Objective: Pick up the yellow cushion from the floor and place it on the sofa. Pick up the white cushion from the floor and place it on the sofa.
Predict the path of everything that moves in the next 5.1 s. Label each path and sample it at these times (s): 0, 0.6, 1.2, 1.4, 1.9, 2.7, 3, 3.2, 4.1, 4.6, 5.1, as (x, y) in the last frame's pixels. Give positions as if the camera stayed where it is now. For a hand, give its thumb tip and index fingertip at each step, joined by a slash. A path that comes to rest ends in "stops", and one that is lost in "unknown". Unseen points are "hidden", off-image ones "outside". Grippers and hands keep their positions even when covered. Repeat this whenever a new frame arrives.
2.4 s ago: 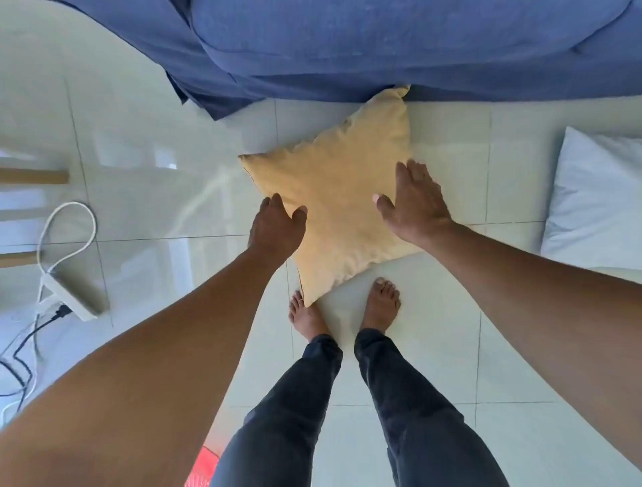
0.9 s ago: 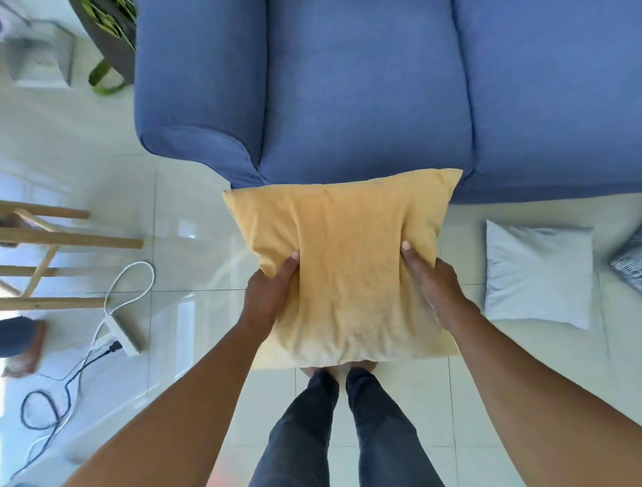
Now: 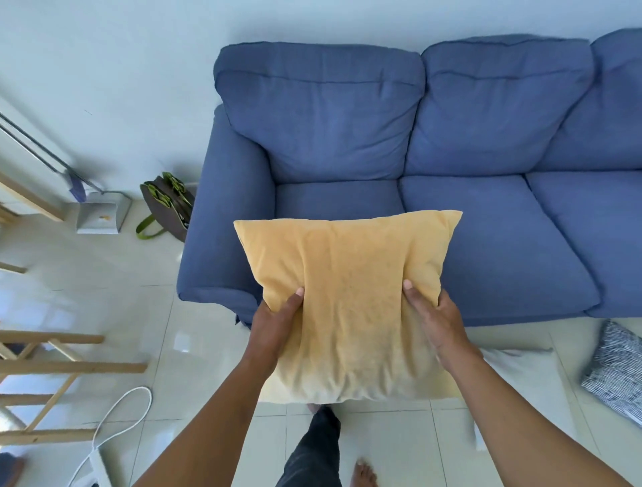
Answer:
yellow cushion: (351, 306) (347, 245) (343, 212) (344, 196) (339, 184) (336, 183) (338, 182) (338, 184) (323, 182) stops
left hand: (303, 286)/(289, 284) (300, 195)/(291, 203) (315, 151)/(300, 157) (319, 146)/(302, 145) (317, 156)/(302, 149) (274, 111)/(272, 111) (273, 110)/(272, 110) (273, 107)/(271, 107) (321, 134)/(319, 139) (446, 184)/(442, 167) (543, 306)/(553, 282)
right hand: (407, 280)/(413, 281) (383, 190)/(389, 197) (375, 145)/(379, 148) (373, 141)/(378, 137) (363, 154)/(373, 149) (389, 103)/(390, 101) (390, 98)/(390, 101) (392, 99)/(395, 108) (404, 129)/(414, 137) (487, 210)/(522, 213) (585, 358)/(629, 381)

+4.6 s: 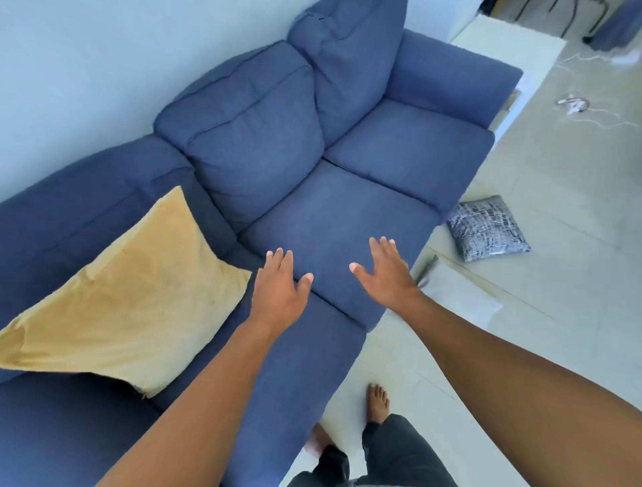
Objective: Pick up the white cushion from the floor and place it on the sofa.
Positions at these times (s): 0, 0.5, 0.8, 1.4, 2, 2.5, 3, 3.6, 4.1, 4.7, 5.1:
white cushion: (459, 296) (459, 296) (459, 296) (459, 296) (459, 296) (459, 296) (463, 297) (516, 262) (514, 215) (412, 189) (358, 187)
left hand: (306, 271)/(283, 250) (450, 294)/(435, 265) (504, 291)/(489, 259) (514, 257)/(505, 236) (461, 274)/(455, 262) (441, 284)/(428, 274) (450, 278)/(446, 276) (504, 229)/(494, 230) (496, 178)/(483, 181) (387, 159)/(379, 168) (335, 163)/(328, 173)
right hand: (355, 261)/(376, 237) (501, 308)/(525, 294) (543, 305)/(564, 292) (545, 272)/(564, 268) (490, 288)/(503, 287) (470, 304)/(483, 309) (493, 293)/(491, 306) (570, 247)/(564, 261) (585, 178)/(575, 193) (450, 136)/(454, 140) (387, 128)/(387, 133)

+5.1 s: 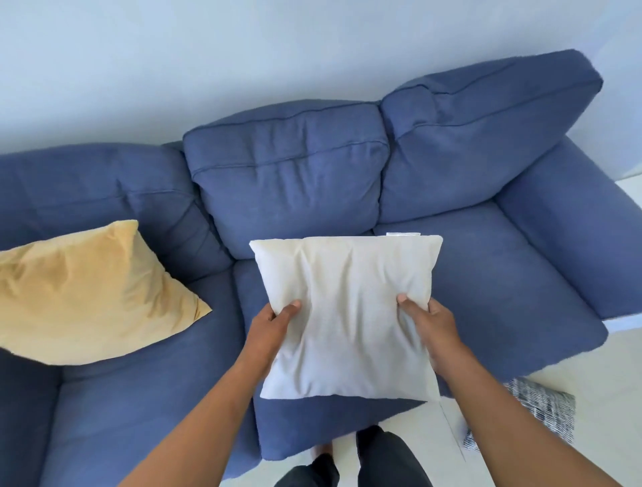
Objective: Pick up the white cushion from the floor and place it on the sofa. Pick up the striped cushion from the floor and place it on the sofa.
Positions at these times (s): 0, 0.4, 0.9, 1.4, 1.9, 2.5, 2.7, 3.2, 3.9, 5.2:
white cushion: (348, 316) (327, 279) (312, 238) (311, 240) (313, 238) (314, 246) stops
left hand: (297, 300)/(294, 298) (284, 277)/(279, 272) (281, 243)/(272, 239) (258, 215)/(253, 212) (247, 215)/(249, 217) (293, 257)/(300, 258) (348, 269)/(338, 258) (514, 339)/(500, 305) outside (547, 406)/(543, 390)
right hand: (398, 295)/(400, 296) (371, 258)/(372, 256) (354, 226)/(357, 222) (346, 190)/(353, 188) (362, 190)/(364, 189) (387, 217)/(391, 214) (418, 249)/(429, 242) (566, 355)/(597, 348) outside (556, 447)/(572, 460)

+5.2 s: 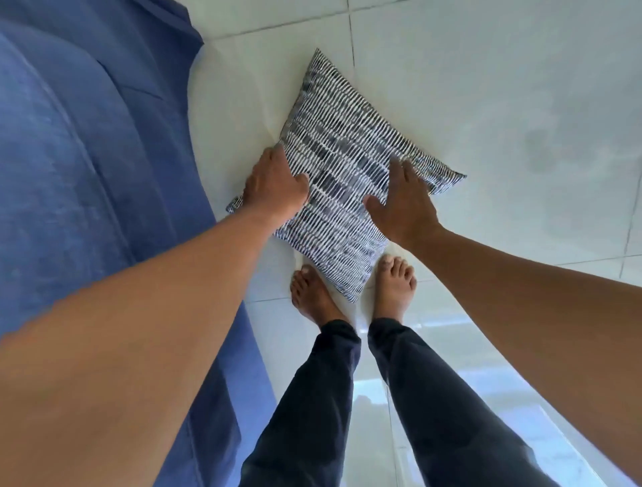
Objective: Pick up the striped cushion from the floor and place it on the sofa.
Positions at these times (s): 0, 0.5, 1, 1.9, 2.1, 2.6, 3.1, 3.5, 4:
black and white striped cushion: (341, 173) (344, 177) (362, 157) hidden hidden hidden hidden hidden outside
left hand: (302, 170)/(278, 147) (308, 139)/(293, 146) (262, 140)/(255, 134) unknown
right hand: (371, 194)/(401, 159) (390, 155)/(413, 173) (464, 75)/(539, 119) unknown

